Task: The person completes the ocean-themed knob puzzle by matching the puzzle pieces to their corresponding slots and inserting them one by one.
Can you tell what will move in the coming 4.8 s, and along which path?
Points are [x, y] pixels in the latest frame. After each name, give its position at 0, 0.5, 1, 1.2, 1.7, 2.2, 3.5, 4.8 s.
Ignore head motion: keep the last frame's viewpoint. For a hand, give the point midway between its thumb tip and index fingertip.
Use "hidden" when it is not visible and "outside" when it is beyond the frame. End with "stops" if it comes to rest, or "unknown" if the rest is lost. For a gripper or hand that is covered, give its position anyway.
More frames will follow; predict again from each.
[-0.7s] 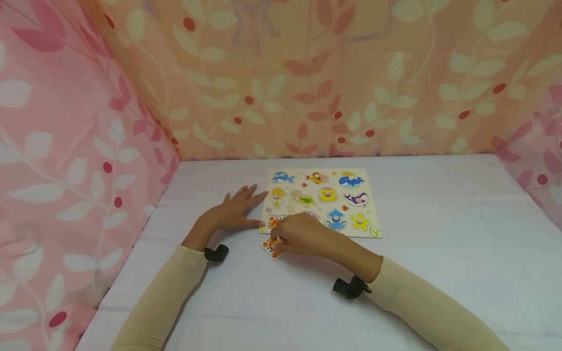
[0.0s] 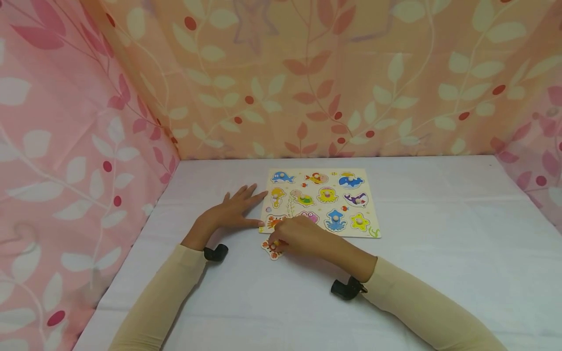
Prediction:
orange crab puzzle piece: [273, 249] [273, 251] [274, 256] [275, 256] [275, 252] [278, 235] [276, 222] [275, 222]
right hand: [270, 251] [272, 251] [273, 257] [272, 258] [274, 253] [279, 239] [274, 224] [274, 224]

